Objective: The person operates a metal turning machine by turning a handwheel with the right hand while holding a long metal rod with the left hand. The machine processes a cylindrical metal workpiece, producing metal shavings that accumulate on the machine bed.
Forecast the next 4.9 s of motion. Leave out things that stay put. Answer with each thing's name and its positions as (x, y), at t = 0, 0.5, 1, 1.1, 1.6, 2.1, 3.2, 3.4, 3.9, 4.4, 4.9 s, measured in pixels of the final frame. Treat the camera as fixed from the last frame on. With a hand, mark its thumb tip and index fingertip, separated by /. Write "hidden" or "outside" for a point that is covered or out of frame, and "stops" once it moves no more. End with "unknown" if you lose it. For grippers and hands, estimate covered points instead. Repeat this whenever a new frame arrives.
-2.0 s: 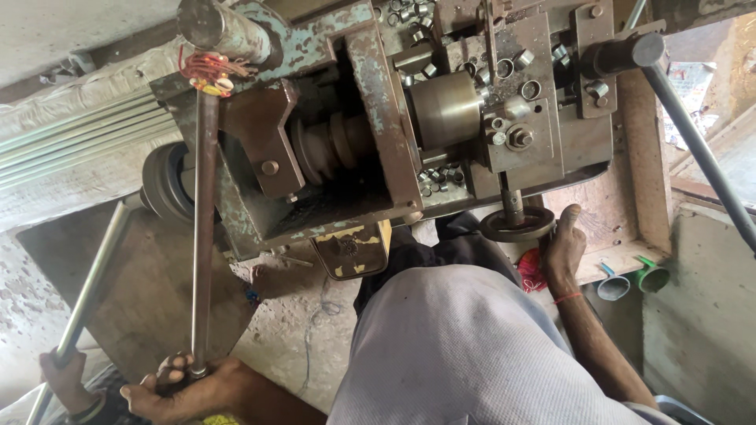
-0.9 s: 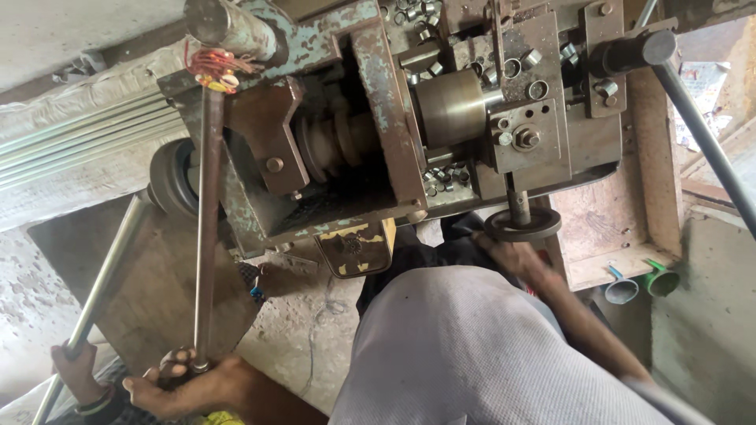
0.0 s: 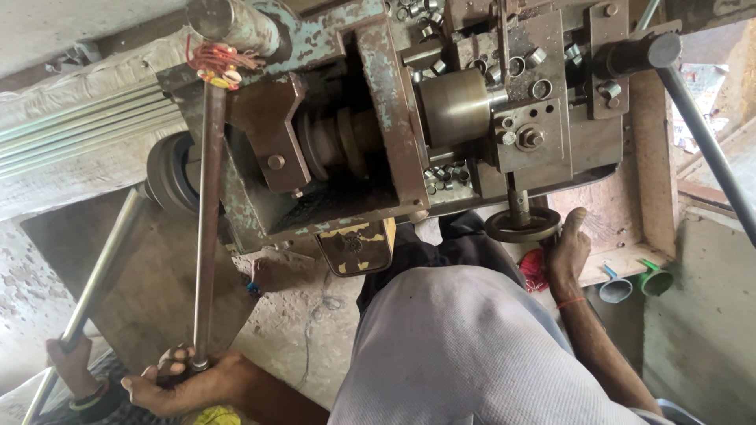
left hand: (124, 389)/(150, 376) (124, 388)/(153, 377) (133, 383)/(157, 373) (150, 380)/(155, 375) (124, 391)/(155, 382) (121, 391)/(154, 380) (123, 386)/(152, 379) (147, 379)/(162, 375) (124, 390)/(157, 381) stops
right hand: (580, 210)/(545, 240) (511, 232)/(500, 244) (496, 244)/(489, 236) (503, 233)/(493, 222) (530, 236)/(523, 224) (569, 219)/(537, 230) (525, 247)/(520, 246) (511, 245)/(505, 239) (525, 235)/(520, 228) (574, 216)/(540, 223) (582, 209)/(555, 246)

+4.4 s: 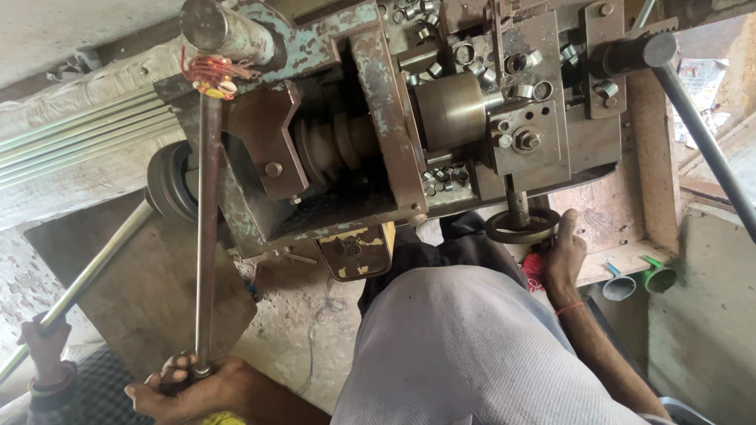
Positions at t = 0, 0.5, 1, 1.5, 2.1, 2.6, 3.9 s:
left hand: (127, 392)/(158, 383) (129, 394)/(156, 384) (123, 395)/(148, 389) (180, 366)/(147, 385) (127, 391)/(151, 382) (131, 391)/(156, 380) (136, 391)/(159, 380)
right hand: (574, 215)/(540, 223) (581, 208)/(555, 245) (527, 233)/(522, 229) (512, 234)/(504, 222) (514, 236)/(505, 247) (579, 211)/(545, 241) (502, 243)/(501, 236)

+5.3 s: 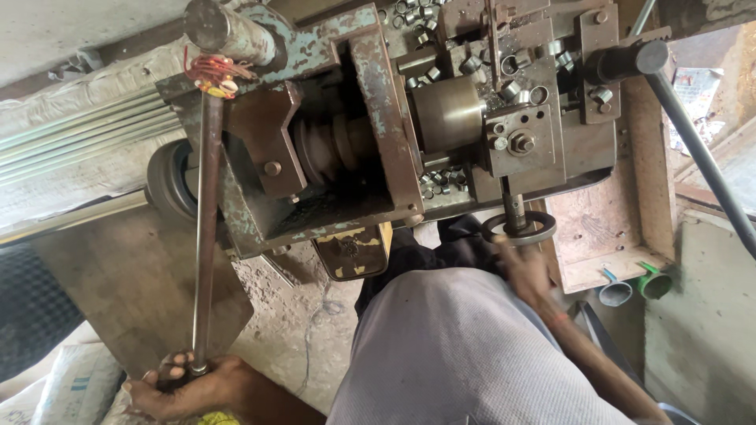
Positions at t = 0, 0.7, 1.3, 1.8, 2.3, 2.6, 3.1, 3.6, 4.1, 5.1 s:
left hand: (128, 387)/(151, 381) (169, 372)/(153, 383) (124, 390)/(148, 383) (126, 387)/(151, 382) (137, 386)/(158, 376) (135, 387)/(161, 378) (182, 378)/(155, 388) (125, 392)/(148, 384) (127, 387)/(152, 382) (131, 387)/(151, 383)
right hand: (504, 238)/(502, 244) (512, 236)/(506, 223) (502, 237)/(499, 239) (577, 216)/(538, 233) (522, 234)/(515, 244) (533, 235)/(529, 230) (512, 233)/(502, 224) (510, 235)/(510, 231) (579, 214)/(539, 231) (517, 254)/(508, 250)

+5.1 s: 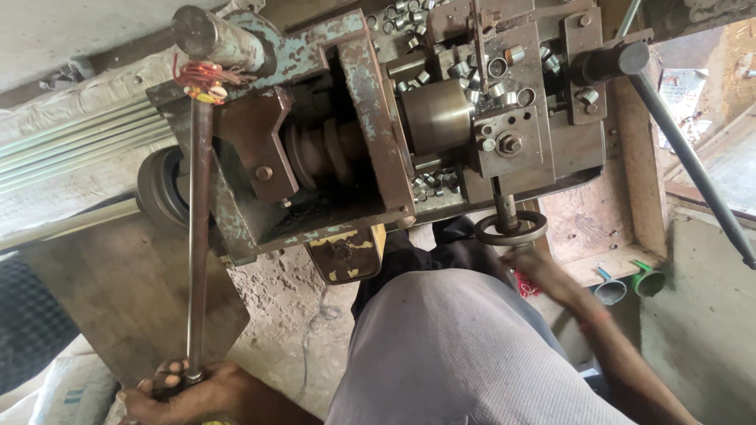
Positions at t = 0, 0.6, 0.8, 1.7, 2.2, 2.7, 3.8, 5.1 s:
right hand: (511, 254)/(503, 251) (494, 250)/(488, 246) (511, 237)/(505, 227) (565, 214)/(533, 243) (528, 235)/(525, 235) (501, 240)/(494, 233) (568, 211)/(537, 241) (511, 247)/(502, 242)

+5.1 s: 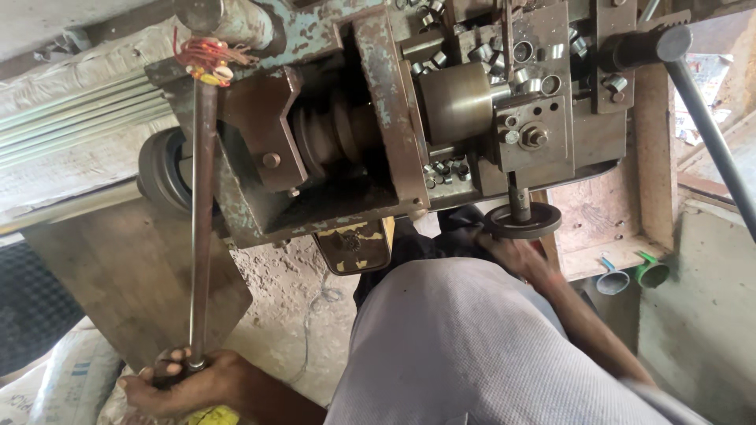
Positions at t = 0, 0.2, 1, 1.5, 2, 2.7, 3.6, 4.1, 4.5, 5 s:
left hand: (121, 386)/(150, 378) (119, 388)/(150, 380) (123, 385)/(149, 377) (143, 379)/(145, 374) (160, 380)/(165, 376) (126, 391)/(150, 377) (129, 386)/(154, 376) (127, 384)/(152, 377) (129, 389)/(157, 377) (122, 388)/(146, 382)
right hand: (513, 240)/(504, 234) (525, 230)/(519, 222) (578, 203)/(546, 234) (494, 225)/(491, 220) (503, 234)/(491, 224) (502, 229)/(498, 238) (545, 218)/(529, 238) (517, 241)/(508, 237) (501, 230)/(499, 225) (500, 234)/(497, 235)

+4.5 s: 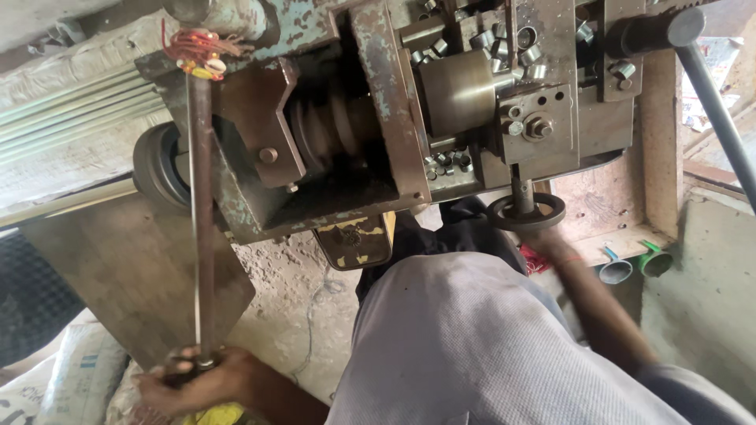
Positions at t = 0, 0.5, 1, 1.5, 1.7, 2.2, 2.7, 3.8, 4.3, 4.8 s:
left hand: (133, 384)/(161, 372) (127, 383)/(150, 377) (128, 380)/(151, 373) (134, 383)/(157, 370) (132, 385)/(151, 371) (167, 382)/(158, 376) (126, 380)/(152, 371) (132, 380)/(158, 374) (133, 381)/(155, 374) (124, 382)/(152, 375)
right hand: (506, 222)/(504, 217) (505, 226)/(502, 227) (589, 198)/(551, 228) (535, 216)/(522, 228) (509, 221)/(506, 212) (519, 222)/(504, 210) (525, 221)/(520, 215) (530, 218)/(519, 221) (508, 240)/(503, 234) (510, 230)/(501, 226)

